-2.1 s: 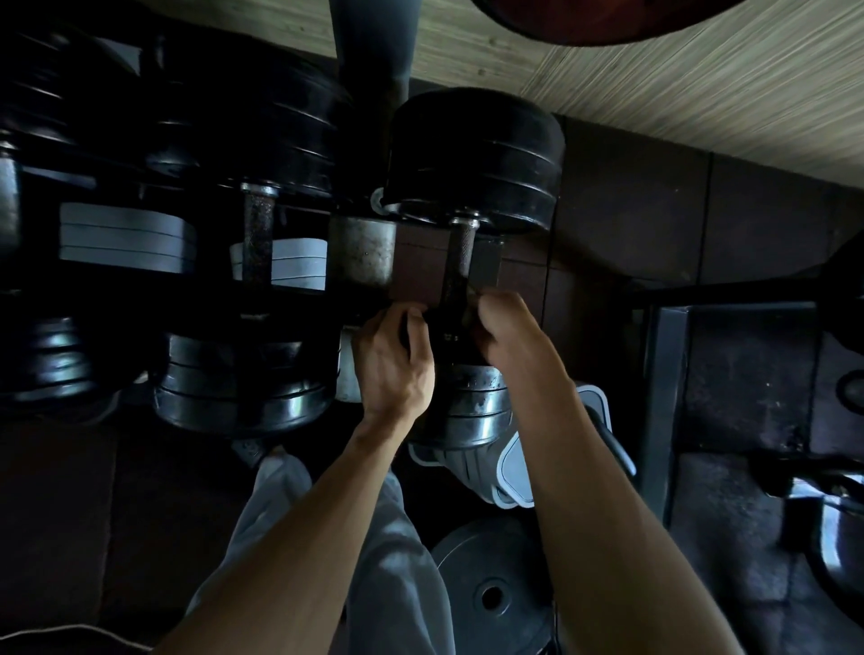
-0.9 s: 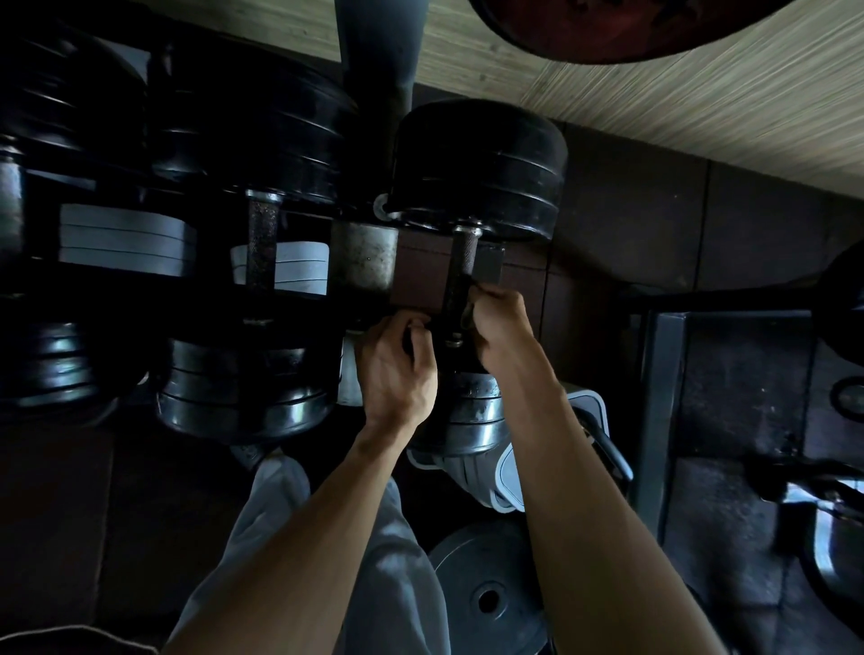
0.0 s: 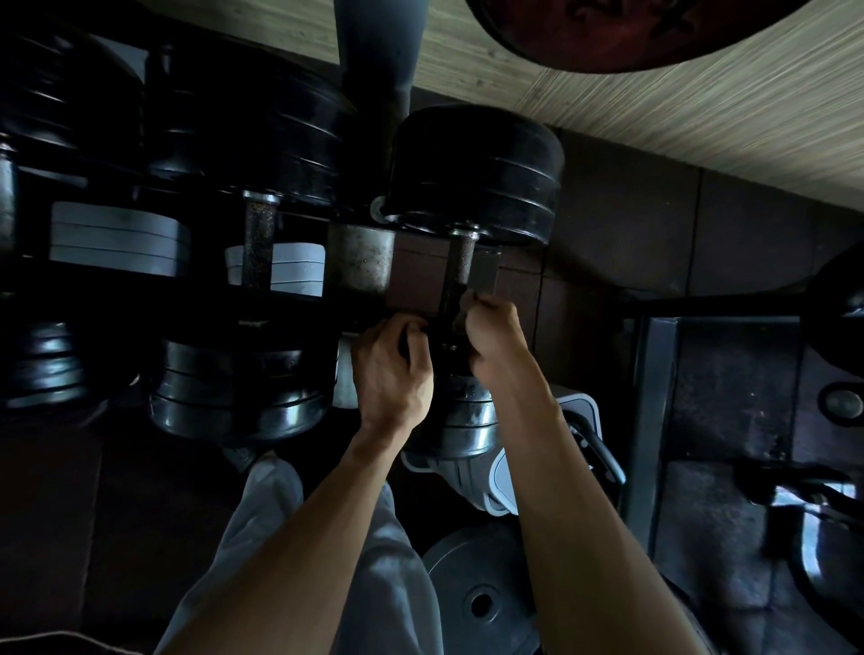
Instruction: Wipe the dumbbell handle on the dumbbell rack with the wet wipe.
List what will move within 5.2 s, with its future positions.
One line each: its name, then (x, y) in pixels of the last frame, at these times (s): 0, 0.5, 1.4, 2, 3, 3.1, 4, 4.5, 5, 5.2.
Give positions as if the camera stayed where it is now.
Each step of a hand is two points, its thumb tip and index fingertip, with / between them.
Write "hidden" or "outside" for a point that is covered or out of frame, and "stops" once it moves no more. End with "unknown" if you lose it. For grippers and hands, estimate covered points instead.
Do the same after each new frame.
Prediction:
crumpled wet wipe: (463, 308) (457, 305) hidden hidden (479, 272) (476, 274) (466, 273) (471, 279) (476, 287) (456, 306)
left hand: (408, 329)/(426, 336) (409, 331)/(426, 337) (412, 328)/(425, 333) (408, 328)/(429, 331) (407, 331)/(430, 332) (408, 329)/(431, 333) (407, 328)/(430, 333) (409, 329)/(431, 334) (424, 323)/(431, 318) (457, 305)/(447, 282)
right hand: (462, 300)/(450, 308) (462, 298)/(446, 309) (469, 280)/(449, 291) (470, 270)/(450, 285) (475, 273)/(453, 273) (474, 279)/(452, 278) (478, 280)/(462, 278) (472, 255)/(461, 257) (483, 277)/(480, 265) (476, 305)/(470, 289)

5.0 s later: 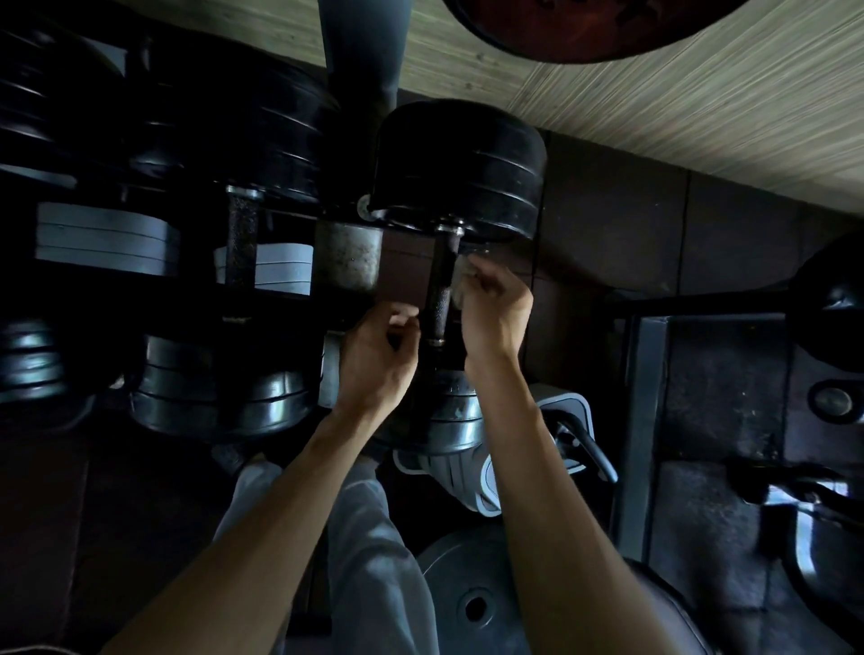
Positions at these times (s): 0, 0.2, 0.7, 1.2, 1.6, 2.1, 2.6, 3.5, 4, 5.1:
crumpled wet wipe: (460, 281) (440, 300) (401, 305) (414, 309) (423, 306) (429, 318) (431, 313) (427, 293) (432, 302) (428, 295)
left hand: (409, 318)/(416, 313) (441, 299)/(432, 277) (411, 304)/(388, 316) (407, 307)/(415, 298) (424, 312)/(435, 323) (414, 315)/(437, 312) (428, 303)/(426, 304) (420, 295)/(434, 300) (416, 308)/(437, 309) (412, 292)/(436, 303)
right hand: (467, 271)/(463, 259) (460, 299)/(454, 284) (486, 330)/(474, 320) (491, 334)/(471, 334) (489, 334)/(468, 340) stops

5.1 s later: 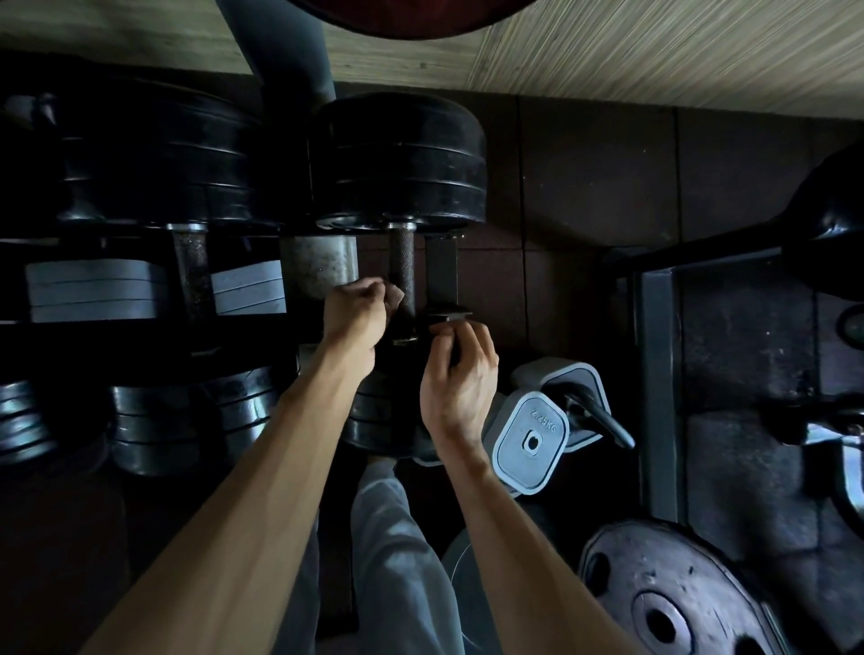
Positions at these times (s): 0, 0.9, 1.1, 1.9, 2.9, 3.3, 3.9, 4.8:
crumpled wet wipe: (391, 296) (392, 292) (391, 288) (382, 274) (394, 280) (395, 276) (384, 254) (395, 254)
left hand: (376, 296)/(399, 303) (393, 284)/(381, 275) (391, 283)/(387, 273) (379, 282)/(372, 279) (391, 272)/(388, 267) (388, 266)/(390, 256) (380, 257)/(394, 260) (392, 247)/(381, 240)

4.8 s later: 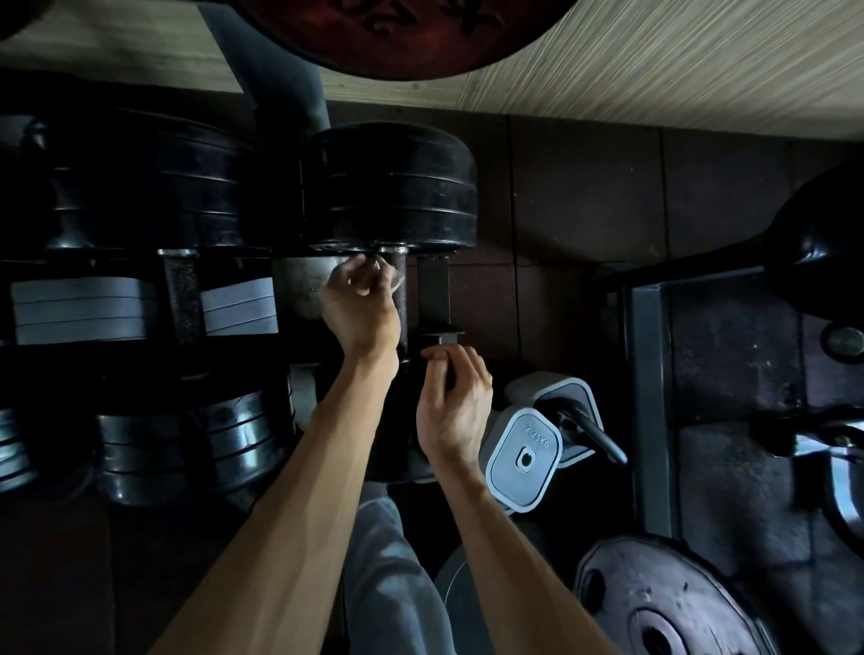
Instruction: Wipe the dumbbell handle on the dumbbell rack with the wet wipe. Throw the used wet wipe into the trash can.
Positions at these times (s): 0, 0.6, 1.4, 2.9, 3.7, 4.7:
crumpled wet wipe: (387, 277) (388, 274) (391, 276) (462, 573) outside hidden
left hand: (384, 270)/(373, 263) (380, 261)/(380, 265) (388, 274)/(392, 276) (410, 557)/(421, 513) outside unknown
right hand: (445, 358)/(423, 359) (446, 357)/(424, 357) (447, 358)/(424, 360) (481, 585)/(491, 552) outside unknown

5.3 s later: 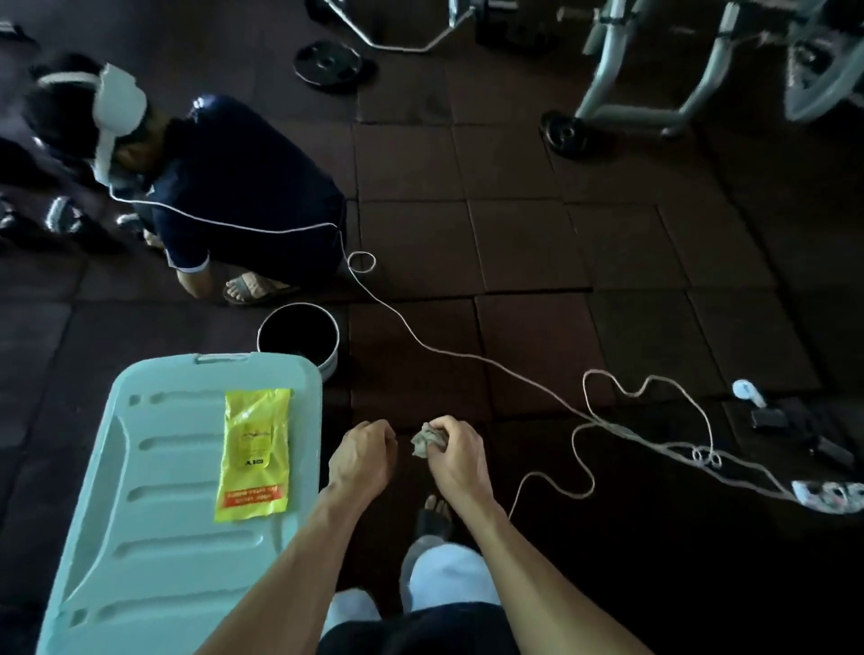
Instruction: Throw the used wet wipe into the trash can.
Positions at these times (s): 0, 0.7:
crumpled wet wipe: (428, 439) (329, 280)
left hand: (391, 439)/(394, 439) (305, 298)/(306, 301)
right hand: (434, 441)/(428, 430) (338, 274)/(327, 275)

